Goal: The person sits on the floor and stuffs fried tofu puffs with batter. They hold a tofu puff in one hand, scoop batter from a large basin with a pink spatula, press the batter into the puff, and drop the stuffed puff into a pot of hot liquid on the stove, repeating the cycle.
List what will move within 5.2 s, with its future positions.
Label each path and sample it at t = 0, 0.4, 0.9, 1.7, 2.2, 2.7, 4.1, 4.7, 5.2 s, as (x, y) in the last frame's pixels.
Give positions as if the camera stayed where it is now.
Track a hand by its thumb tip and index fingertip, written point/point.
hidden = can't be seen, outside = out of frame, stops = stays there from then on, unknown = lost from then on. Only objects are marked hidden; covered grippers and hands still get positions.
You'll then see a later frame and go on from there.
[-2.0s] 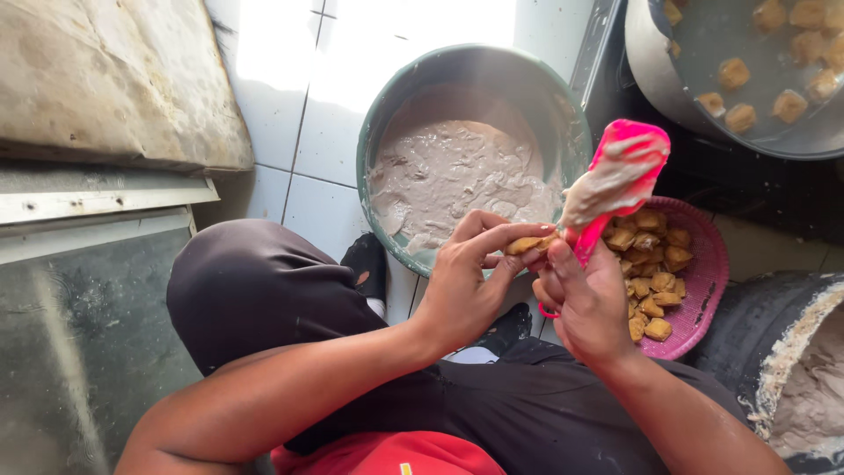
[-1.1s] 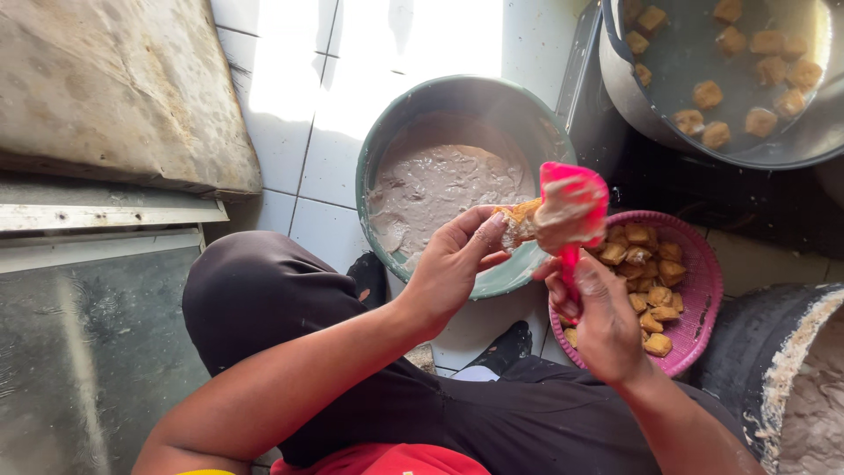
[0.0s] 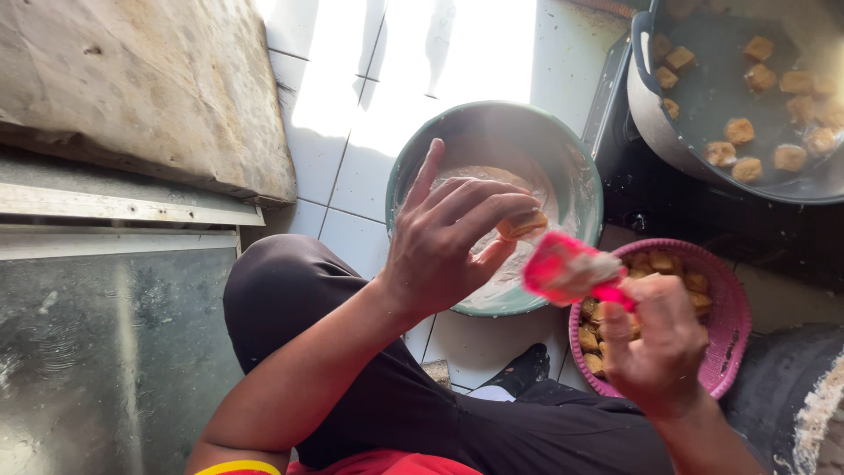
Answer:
pink spatula: (583, 277) (564, 265) outside (730, 321) (787, 303) (689, 227) (649, 258) (612, 278) (589, 270)
fried tofu puff: (522, 224) (529, 244) (625, 205) hidden hidden hidden hidden hidden hidden
fried tofu puff: hidden hidden hidden hidden (705, 308) (580, 299) (563, 232) (546, 251) (547, 246)
left hand: (518, 237)/(527, 209) (525, 260)/(531, 221) (637, 209)/(634, 191) (545, 345)/(548, 310) (549, 331)/(558, 308) (590, 309)/(587, 291) (539, 234)/(550, 184) (558, 274)/(544, 190) (551, 261)/(553, 192)
right hand: (606, 291)/(619, 280) (599, 297)/(563, 320) (843, 361)/(789, 359) (680, 332)/(686, 327) (717, 322)/(727, 317) (600, 309)/(621, 281) (640, 286)/(639, 279) (625, 300)/(647, 292) (603, 311)/(599, 293)

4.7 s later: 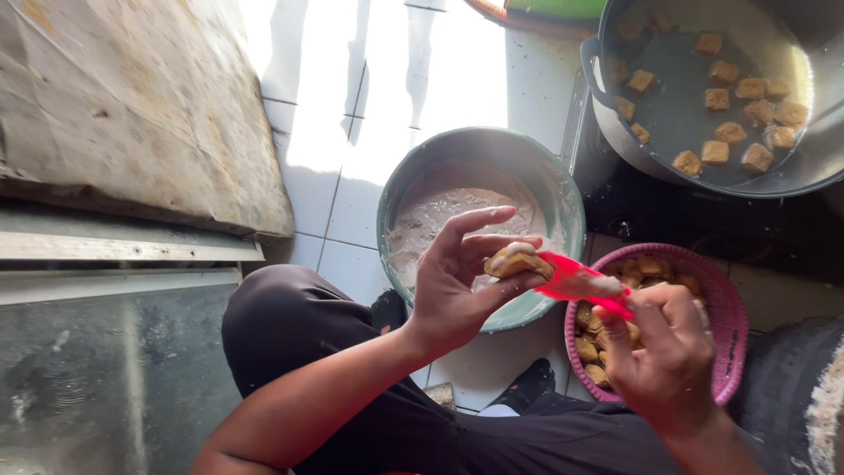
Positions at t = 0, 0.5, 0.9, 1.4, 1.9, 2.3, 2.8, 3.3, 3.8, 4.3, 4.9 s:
pink spatula: (589, 285) (568, 279) (796, 242) outside (730, 334) (753, 317) (587, 277) (538, 306) (508, 324) (563, 291) (558, 291)
fried tofu puff: (517, 263) (514, 258) (536, 249) hidden hidden hidden hidden hidden hidden hidden hidden
fried tofu puff: hidden hidden hidden hidden hidden (722, 318) (537, 321) (438, 248) (437, 248) (463, 256) (494, 270)
left hand: (530, 283)/(508, 206) (522, 271)/(510, 207) (552, 246)/(537, 227) (621, 134)/(596, 117) (446, 238)/(449, 210) (468, 248)/(476, 222) (510, 297)/(543, 315) (428, 251)/(444, 237) (437, 252)/(436, 258) (471, 259)/(455, 270) (503, 271)/(485, 277)
right hand: (604, 304)/(624, 295) (584, 317)/(581, 300) (786, 292)/(711, 282) outside/(806, 310) (690, 352)/(703, 355) (715, 333)/(726, 324) (554, 323)/(544, 287) (534, 312)/(532, 303) (507, 325)/(504, 327) (593, 317)/(555, 332) (582, 331)/(551, 330)

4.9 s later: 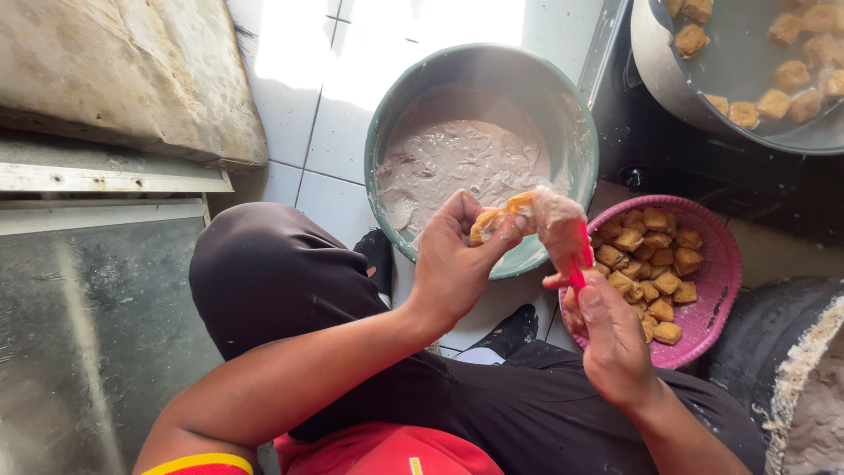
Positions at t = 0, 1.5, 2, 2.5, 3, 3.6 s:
pink spatula: (568, 244) (549, 246) (663, 228) (790, 209) outside (754, 288)
left hand: (513, 220)/(491, 225) (510, 238)/(522, 209) unknown
right hand: (591, 289)/(555, 285) (580, 295)/(571, 279) (570, 222)/(543, 222) (790, 275)/(742, 259) outside (696, 299)/(709, 323)

